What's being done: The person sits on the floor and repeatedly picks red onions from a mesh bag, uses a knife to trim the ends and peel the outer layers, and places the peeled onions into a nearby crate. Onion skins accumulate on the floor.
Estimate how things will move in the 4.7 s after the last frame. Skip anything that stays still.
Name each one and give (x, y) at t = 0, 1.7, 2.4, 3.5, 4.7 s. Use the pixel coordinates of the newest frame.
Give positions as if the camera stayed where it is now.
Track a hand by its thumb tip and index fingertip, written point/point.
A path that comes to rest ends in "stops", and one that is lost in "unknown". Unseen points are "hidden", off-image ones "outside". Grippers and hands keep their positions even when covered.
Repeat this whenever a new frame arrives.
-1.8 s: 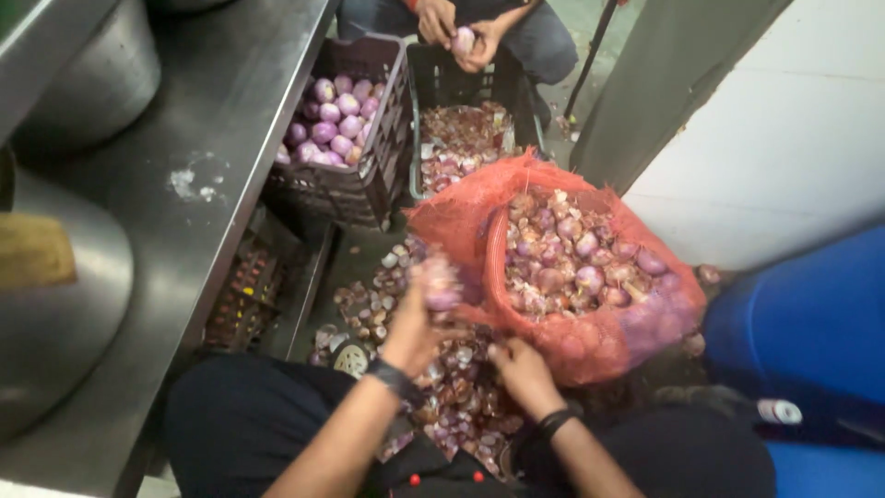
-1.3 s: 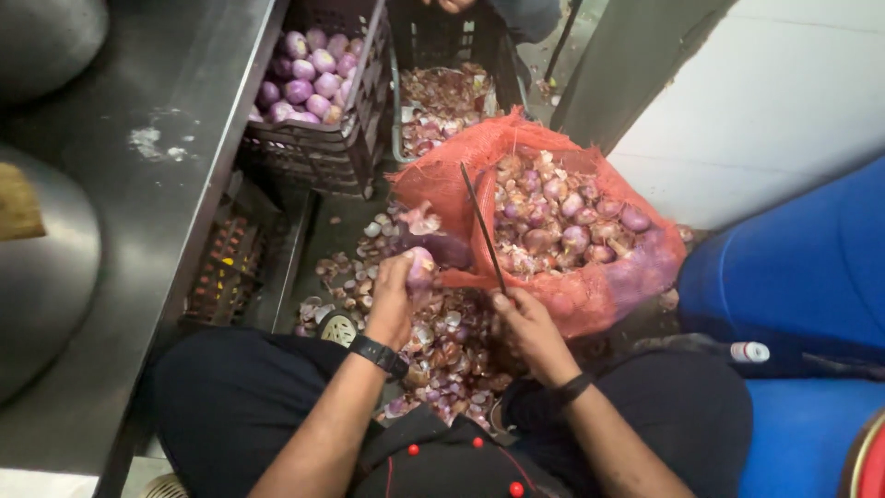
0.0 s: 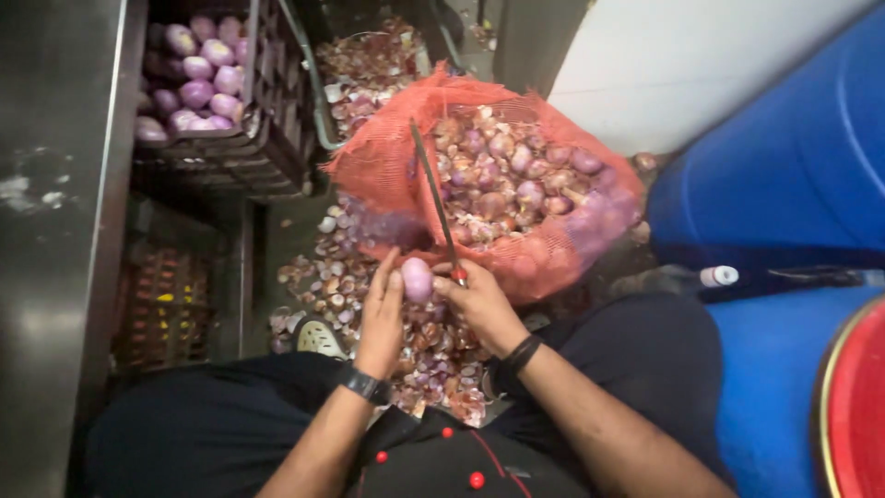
long knife with red handle: (437, 202) hidden hidden (359, 281) hidden
red onion: hidden hidden (449, 183) (392, 298) (359, 277)
left hand: (398, 278)/(404, 258) (452, 177)/(443, 162) (443, 193)/(434, 167) (363, 283)/(388, 287) (332, 267)/(364, 268)
right hand: (436, 283)/(432, 276) (430, 335)/(444, 341) (429, 329)/(438, 334) (427, 308)/(446, 309) (446, 284)/(450, 285)

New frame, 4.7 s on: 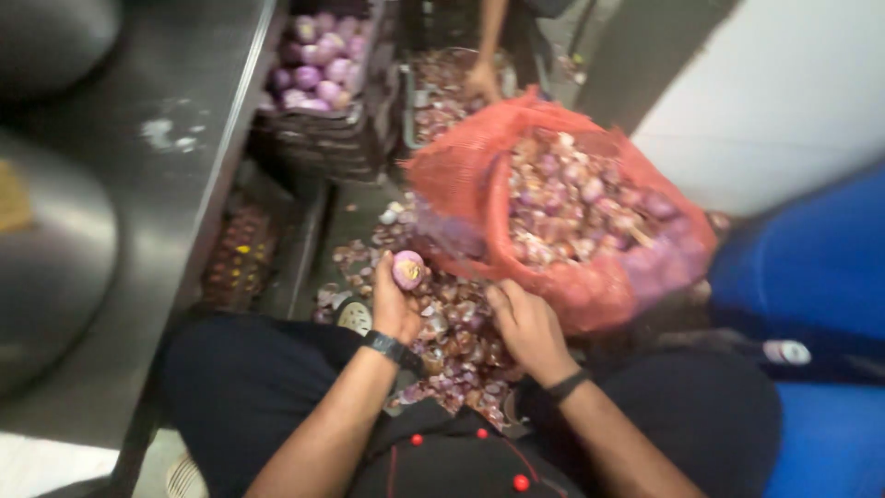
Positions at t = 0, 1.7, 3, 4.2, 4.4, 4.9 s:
long knife with red handle: hidden hidden hidden (420, 270) (409, 289) (410, 282)
small pale onion: hidden hidden (473, 292) (425, 280) (404, 278) (430, 295)
left hand: (386, 255)/(414, 262) (525, 186)/(523, 179) (471, 299)/(466, 270) (396, 268)/(419, 279) (379, 270)/(401, 272) (410, 294)/(426, 298)
right hand: (491, 294)/(494, 297) (463, 351)/(469, 356) (483, 311)/(485, 295) (477, 314)/(492, 324) (463, 330)/(481, 337) (461, 327)/(478, 330)

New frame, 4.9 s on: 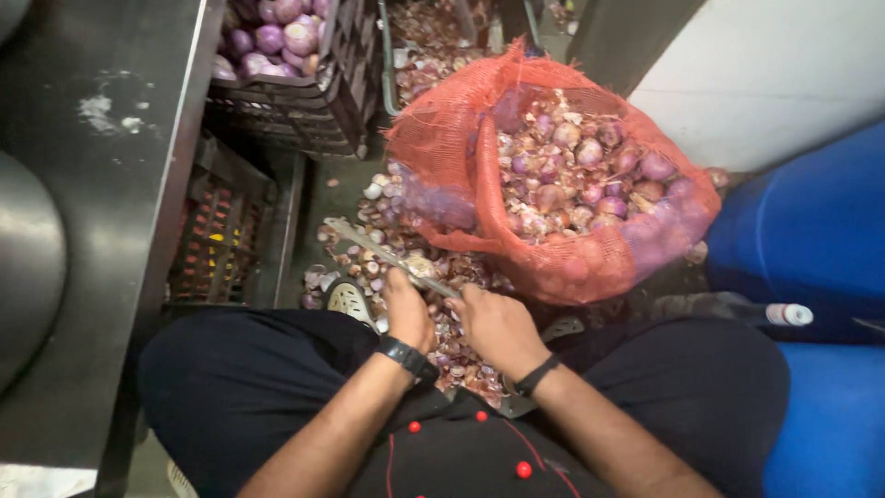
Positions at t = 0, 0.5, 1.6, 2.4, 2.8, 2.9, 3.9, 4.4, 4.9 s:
long knife with red handle: (394, 259) hidden (392, 265) (451, 211) (421, 214) (422, 215) (451, 195) (475, 171) (448, 189)
small pale onion: (418, 268) (408, 267) (376, 244) (438, 259) (410, 228) (422, 234) (464, 266) stops
left hand: (396, 268)/(413, 273) (378, 247)/(421, 252) (353, 236)/(374, 237) (431, 256)/(436, 248) (419, 243)/(412, 210) (425, 246)/(419, 215) (468, 285)/(472, 248) (470, 269)/(457, 240) (456, 269)/(453, 247)
right hand: (451, 303)/(469, 305) (465, 277)/(463, 283) (456, 304)/(472, 306) (480, 268)/(481, 273) (484, 272)/(491, 276) (484, 274)/(491, 275) (484, 278)/(484, 262) (495, 264)/(495, 248) (478, 278)/(476, 254)

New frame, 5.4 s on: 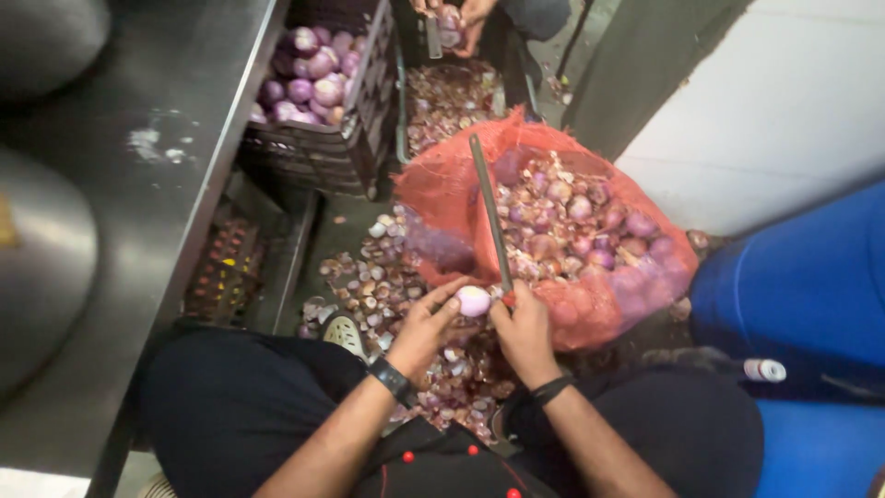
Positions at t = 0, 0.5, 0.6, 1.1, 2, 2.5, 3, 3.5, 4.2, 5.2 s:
long knife with red handle: (492, 217) (475, 222) (464, 225) (464, 231) (414, 258) (493, 213) (575, 212) hidden hidden hidden
small pale onion: (473, 300) (471, 298) (466, 304) (452, 293) (450, 319) (461, 331) (434, 295) (340, 93) hidden hidden
left hand: (460, 303)/(470, 285) (468, 317)/(456, 290) (468, 317)/(454, 293) (440, 289)/(448, 288) (443, 305)/(452, 315) (466, 327)/(469, 316) (441, 304)/(425, 288) (367, 109)/(358, 97) (574, 272)/(606, 268) (520, 232)/(512, 204)
right hand: (496, 301)/(502, 296) (490, 306)/(497, 294) (484, 308)/(492, 304) (479, 310)/(480, 285) (466, 331)/(464, 304) (490, 303)/(491, 286) (519, 290)/(524, 293) (481, 343)/(483, 338) (446, 376)/(439, 371) (466, 344)/(469, 345)

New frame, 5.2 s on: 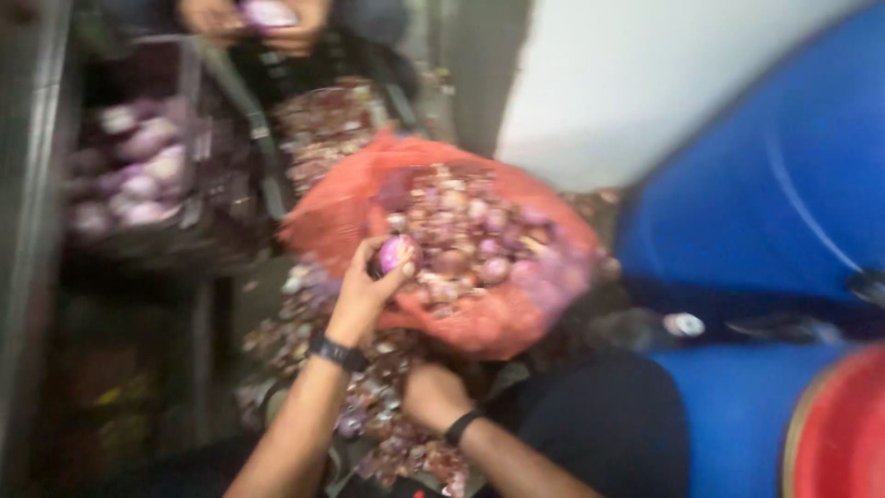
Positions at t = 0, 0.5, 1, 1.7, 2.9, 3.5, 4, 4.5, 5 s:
long knife with red handle: hidden (308, 369) (315, 353) (324, 333) (301, 368) hidden hidden hidden hidden
red onion: (396, 255) (287, 345) (345, 360) (362, 370) (327, 349) (259, 326) hidden hidden hidden
red onion: (532, 218) (532, 218) (532, 218) (532, 218) (532, 218) (532, 218) (532, 218) (427, 265) (286, 329)
left hand: (412, 270)/(397, 240) (248, 343)/(282, 335) (313, 349)/(336, 342) (325, 352)/(352, 348) (288, 344)/(315, 340) (207, 317)/(239, 311) (476, 270)/(473, 253) (530, 232)/(540, 215) (262, 320)/(304, 318)
right hand: (408, 387)/(413, 385) (383, 399)/(387, 374) (396, 351)/(412, 344) (390, 368)/(411, 369) (372, 401)/(390, 396) (388, 383)/(407, 385) (393, 410)/(399, 410) (380, 405)/(392, 406) (398, 338)/(411, 346)

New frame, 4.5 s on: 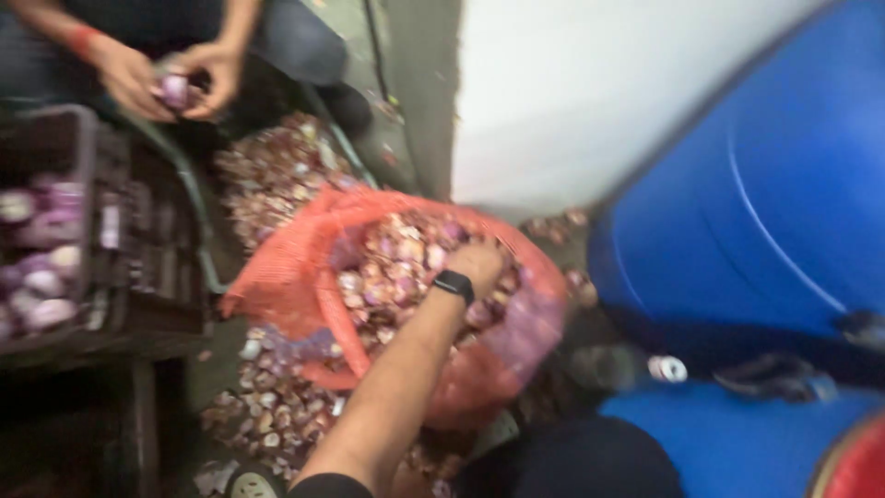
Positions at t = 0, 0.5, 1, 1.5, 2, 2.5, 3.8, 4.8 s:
long knife with red handle: hidden hidden (228, 487) (277, 385) (233, 418) (236, 473) hidden (272, 412)
red onion: (382, 338) (217, 447) (236, 445) (271, 495) (266, 465) (293, 453) hidden hidden
left hand: (499, 269)/(508, 249) (192, 432)/(246, 418) (210, 433)/(242, 412) (248, 463)/(303, 445) (228, 442)/(277, 423) (259, 439)/(284, 426) (453, 290)/(465, 262) (241, 443)/(284, 435)
right hand: (351, 493)/(367, 488) (362, 418)/(379, 420) outside/(338, 494) (336, 459)/(333, 458) (322, 480)/(335, 469) outside/(348, 495) outside (335, 454)/(349, 445)

